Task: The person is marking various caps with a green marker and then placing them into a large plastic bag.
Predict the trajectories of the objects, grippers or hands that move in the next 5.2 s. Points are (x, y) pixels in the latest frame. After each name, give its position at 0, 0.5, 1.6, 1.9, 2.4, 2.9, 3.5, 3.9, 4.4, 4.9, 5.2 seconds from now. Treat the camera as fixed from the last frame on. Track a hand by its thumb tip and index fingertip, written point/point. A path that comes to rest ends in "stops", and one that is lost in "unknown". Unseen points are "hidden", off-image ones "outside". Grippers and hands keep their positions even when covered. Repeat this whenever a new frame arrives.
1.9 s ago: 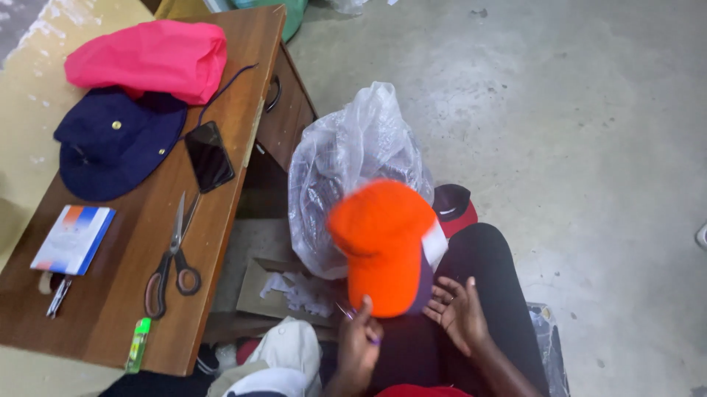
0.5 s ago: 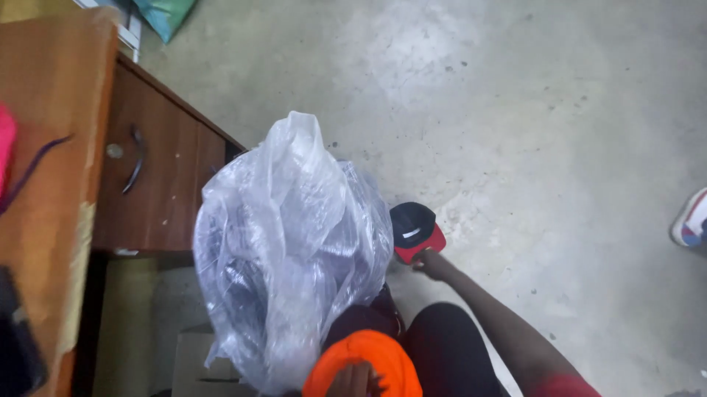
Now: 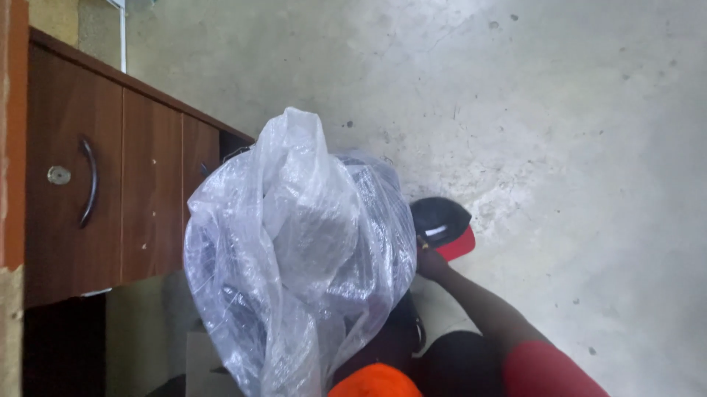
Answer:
red and black cap with logo patch: (442, 227) (472, 259) (406, 312) (404, 304) (405, 314) (389, 321) stops
orange cap: hidden (374, 370) (330, 312) stops
right hand: (409, 263)/(411, 240) (488, 276)/(495, 275) (479, 333)/(421, 310) (449, 313)/(428, 295) (459, 330)/(427, 302) (428, 341)/(397, 313) (416, 343)/(394, 317) (413, 344)/(390, 323) (420, 337)/(391, 319) stops

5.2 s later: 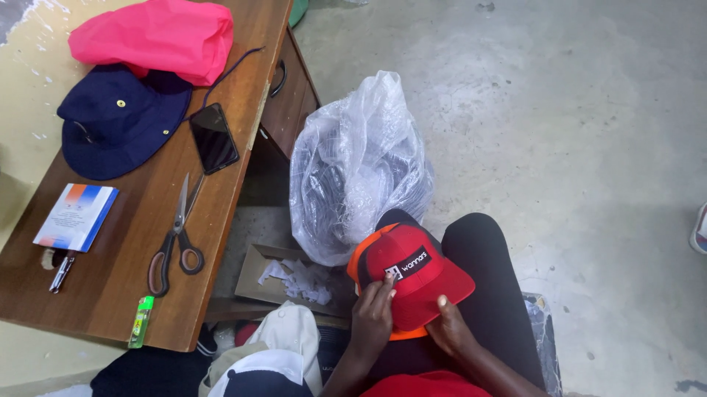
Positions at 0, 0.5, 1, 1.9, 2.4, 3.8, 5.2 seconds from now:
red and black cap with logo patch: (413, 275) (413, 274) (417, 271) (401, 277) (397, 280) (397, 284) (407, 274)
small purple pen-like tool: hidden hidden hidden (375, 286) (371, 290) hidden (371, 302)
left hand: (390, 290)/(391, 274) (390, 290)/(389, 273) (384, 286)/(385, 270) (382, 298)/(381, 282) (375, 300)/(378, 287) (377, 295)/(379, 282) (378, 301)/(375, 281)
right hand: (442, 295)/(412, 275) (440, 297)/(414, 277) (457, 287)/(423, 264) (428, 255)/(401, 254) (424, 260)/(395, 262) (421, 263)/(390, 266) (440, 332)/(422, 281)

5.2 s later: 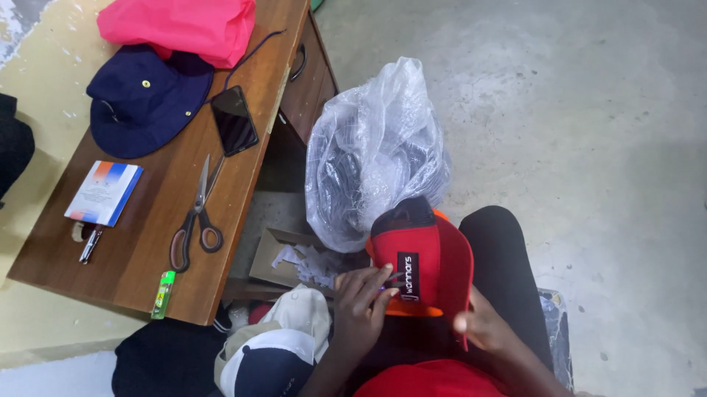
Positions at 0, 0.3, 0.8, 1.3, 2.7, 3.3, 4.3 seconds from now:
small purple pen-like tool: (386, 288) (391, 264) (393, 267) (393, 268) (393, 266) (397, 266) (409, 270)
left hand: (393, 287)/(391, 267) (403, 275)/(405, 259) (403, 276)/(407, 261) (400, 279)/(407, 262) (397, 272)/(405, 260) (395, 272)/(401, 259) (404, 275)/(412, 262)
right hand: (453, 321)/(436, 271) (454, 305)/(437, 261) (458, 308)/(437, 264) (455, 313)/(433, 262) (466, 323)/(439, 277) (463, 318)/(442, 275) (451, 319)/(424, 270)

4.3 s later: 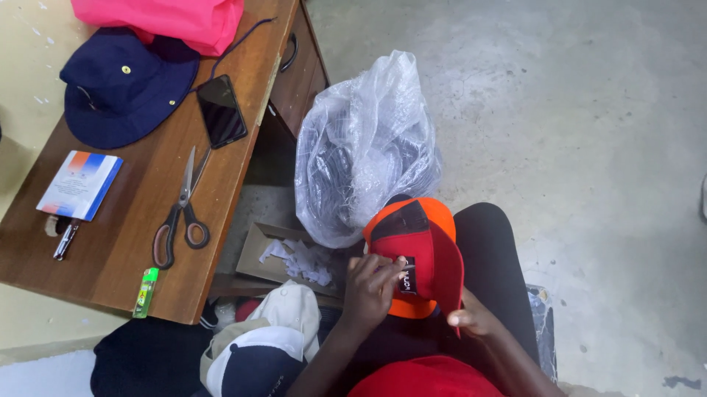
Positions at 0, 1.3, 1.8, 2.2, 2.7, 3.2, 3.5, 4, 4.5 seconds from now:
small purple pen-like tool: (402, 267) (392, 265) (391, 265) (390, 265) (390, 263) (389, 262) (390, 262) (393, 285) (398, 315)
left hand: (397, 272)/(405, 259) (384, 271)/(394, 258) (385, 270)/(395, 258) (390, 268)/(399, 260) (389, 268)/(398, 259) (384, 265)/(393, 256) (391, 271)/(397, 258) (372, 255)/(379, 241) (425, 324)/(441, 335)
right hand: (445, 317)/(417, 267) (454, 313)/(428, 269) (456, 312)/(433, 271) (460, 311)/(438, 270) (453, 313)/(430, 270) (458, 312)/(432, 272) (453, 313)/(429, 272) (462, 294)/(438, 259) (475, 252)/(442, 244)

